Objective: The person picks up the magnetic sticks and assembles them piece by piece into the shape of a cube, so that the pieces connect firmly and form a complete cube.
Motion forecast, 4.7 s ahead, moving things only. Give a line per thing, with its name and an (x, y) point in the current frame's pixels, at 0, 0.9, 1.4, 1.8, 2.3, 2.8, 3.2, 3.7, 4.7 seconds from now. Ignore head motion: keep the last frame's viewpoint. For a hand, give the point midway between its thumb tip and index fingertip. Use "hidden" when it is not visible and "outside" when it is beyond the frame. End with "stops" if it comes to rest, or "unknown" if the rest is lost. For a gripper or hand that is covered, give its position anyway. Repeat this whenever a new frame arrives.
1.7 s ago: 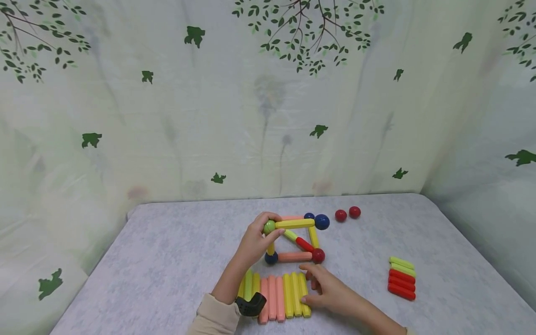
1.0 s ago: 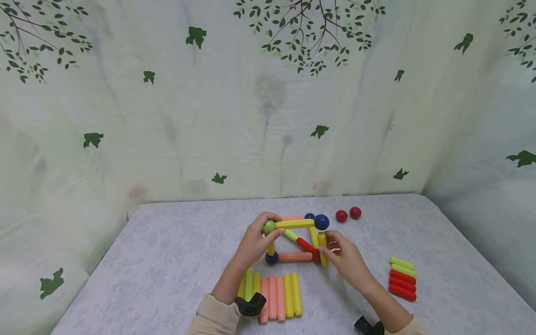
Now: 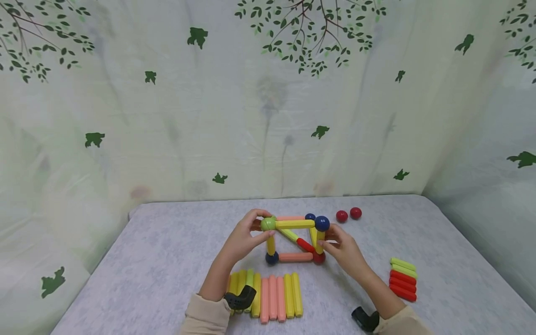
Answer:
long pink magnetic stick: hidden (223, 296) (223, 295) (219, 293) (237, 253) (263, 243) (286, 247) (299, 250) (289, 239)
short red magnetic stick: (402, 293) (402, 293) (402, 293) (395, 290) (348, 257) (313, 252) (311, 255) (314, 254) (308, 247)
left hand: (266, 224) (240, 242) (221, 284) (219, 276) (225, 247) (251, 238) (276, 244) (290, 249) (275, 222)
right hand: (310, 235) (349, 246) (383, 293) (377, 294) (336, 258) (303, 254) (300, 257) (299, 256) (288, 245)

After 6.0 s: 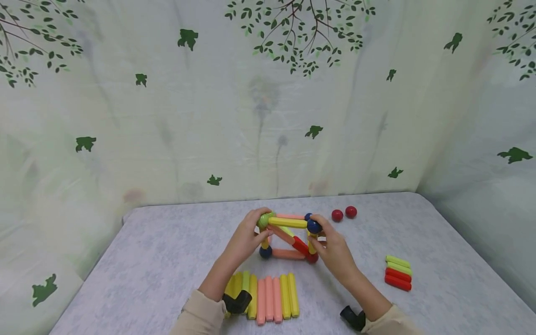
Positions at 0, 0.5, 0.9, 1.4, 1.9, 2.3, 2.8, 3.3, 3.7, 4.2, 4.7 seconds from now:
magnetic stick and ball frame: (290, 238) (284, 233) (287, 233) (285, 230) (282, 231) (282, 233) stops
long yellow magnetic stick: (312, 244) (302, 245) (302, 244) (295, 245) (270, 246) (264, 247) stops
long pink magnetic stick: (282, 234) (276, 228) (274, 227) (267, 217) hidden hidden hidden hidden hidden hidden hidden
short red magnetic stick: (301, 248) (292, 245) (291, 245) (277, 240) (264, 234) hidden hidden hidden hidden hidden hidden
long yellow magnetic stick: (293, 295) (293, 295) (293, 295) (293, 295) (293, 295) (293, 295) (293, 295) (294, 298) (301, 288) (293, 227) (289, 225)
left hand: (265, 221) (256, 209) (277, 217) (295, 229) (271, 223) (265, 225) (261, 226) (259, 223) (259, 222) (260, 222) (270, 226)
right hand: (301, 229) (295, 225) (313, 211) (306, 226) (300, 239) (299, 252) (298, 252) (287, 295) (293, 288) (284, 228) (281, 226)

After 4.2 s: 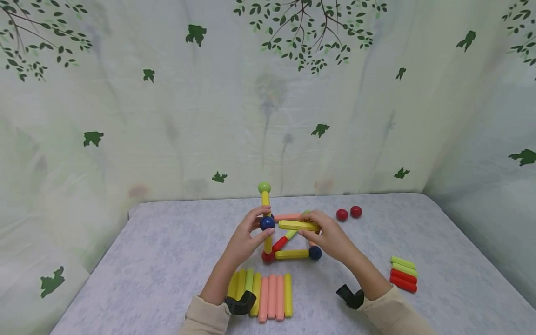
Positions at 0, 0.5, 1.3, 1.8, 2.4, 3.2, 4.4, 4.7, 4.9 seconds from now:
red magnetic ball: (342, 215) (342, 215) (341, 215) (342, 218) (329, 217) (321, 222) stops
long yellow magnetic stick: (288, 295) (288, 295) (288, 295) (288, 295) (288, 295) (288, 295) (302, 281) (317, 245) (319, 241)
left hand: (265, 220) (275, 224) stops
right hand: (290, 227) (286, 225) (327, 211) (330, 217) (322, 215) (313, 244) (287, 267) (307, 238) (310, 233)

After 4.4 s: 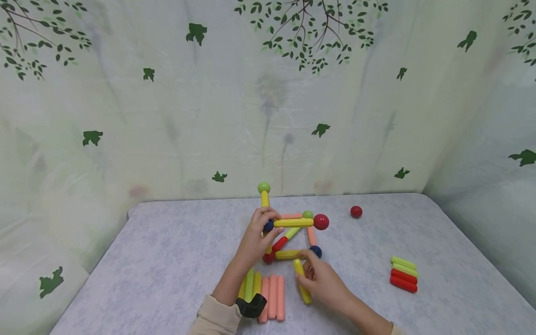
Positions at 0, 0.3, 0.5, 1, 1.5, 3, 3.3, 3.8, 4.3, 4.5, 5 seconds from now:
long yellow magnetic stick: (302, 281) (317, 245) (320, 241) (318, 241) (317, 240) (319, 236) stops
long yellow magnetic stick: hidden hidden hidden hidden (235, 286) (247, 296) (255, 292) (267, 259) (285, 247) (290, 248) (291, 246)
short red magnetic stick: (404, 285) (404, 285) (404, 285) (404, 285) (404, 285) (395, 285) (370, 268) (317, 254) (306, 250) stops
left hand: (274, 224) (274, 224) (274, 224) (274, 223) (268, 221) (248, 287) (253, 280) (259, 254) (274, 246) (280, 247) (274, 242)
right hand: (287, 267) (307, 239) (310, 233) (308, 233) (311, 226) (377, 287) (354, 268) (306, 255) (293, 253) (293, 252) (288, 250)

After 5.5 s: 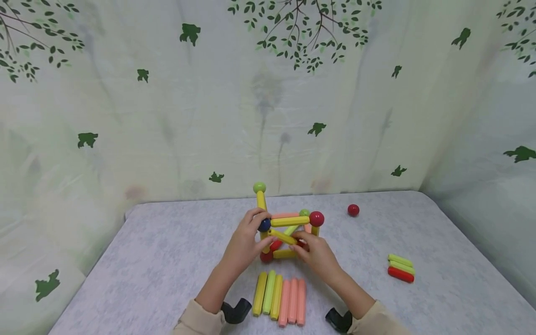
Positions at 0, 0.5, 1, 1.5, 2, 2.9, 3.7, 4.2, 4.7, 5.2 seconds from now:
magnetic stick and ball frame: (287, 230) (288, 230) (289, 229) (287, 224) (284, 222) (290, 220) stops
long yellow magnetic stick: (265, 241) (267, 244) (267, 243) (265, 226) (262, 218) (261, 214) hidden hidden hidden hidden
long pink magnetic stick: hidden hidden hidden (276, 198) (280, 196) (284, 195) (298, 198) stops
long yellow magnetic stick: (290, 221) (290, 220) (291, 221) (286, 215) (279, 212) (271, 207) (270, 200) stops
red magnetic ball: (317, 219) (317, 218) (317, 219) (310, 224) (299, 225) (292, 227) (268, 222) stops
long yellow magnetic stick: (315, 231) (316, 231) (316, 239) (309, 243) (299, 243) (291, 249) (270, 242) stops
long yellow magnetic stick: (283, 237) (283, 235) (285, 235) (280, 226) (274, 222) (266, 213) hidden hidden hidden hidden
short red magnetic stick: (302, 245) (302, 244) (304, 245) (298, 244) (289, 242) (281, 239) hidden hidden hidden hidden
long pink magnetic stick: (301, 302) (301, 302) (301, 302) (301, 302) (301, 302) (301, 302) (301, 302) (302, 306) (308, 253) (296, 222)
left hand: (265, 228) (264, 224) (261, 223) (257, 208) (252, 200) (289, 228) (266, 222) stops
right hand: (282, 243) (284, 241) (306, 221) (298, 227) (294, 223) (313, 233) (307, 254) (295, 301) (296, 255) (288, 224)

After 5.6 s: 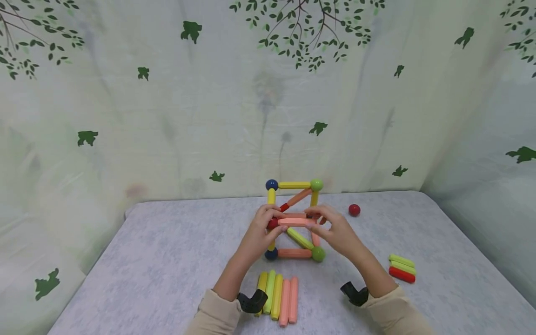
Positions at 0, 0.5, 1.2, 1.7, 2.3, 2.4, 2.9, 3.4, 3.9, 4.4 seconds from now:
red magnetic ball: (354, 210) (354, 210) (343, 205) (323, 222) stops
long pink magnetic stick: (293, 301) (293, 301) (293, 301) (293, 301) (293, 301) (293, 301) (294, 302) (307, 267) (323, 240) (320, 240)
right hand: (298, 218) (341, 204) (333, 203) (315, 220) (315, 239) (305, 253) (287, 305) (297, 267) (313, 237) (312, 235)

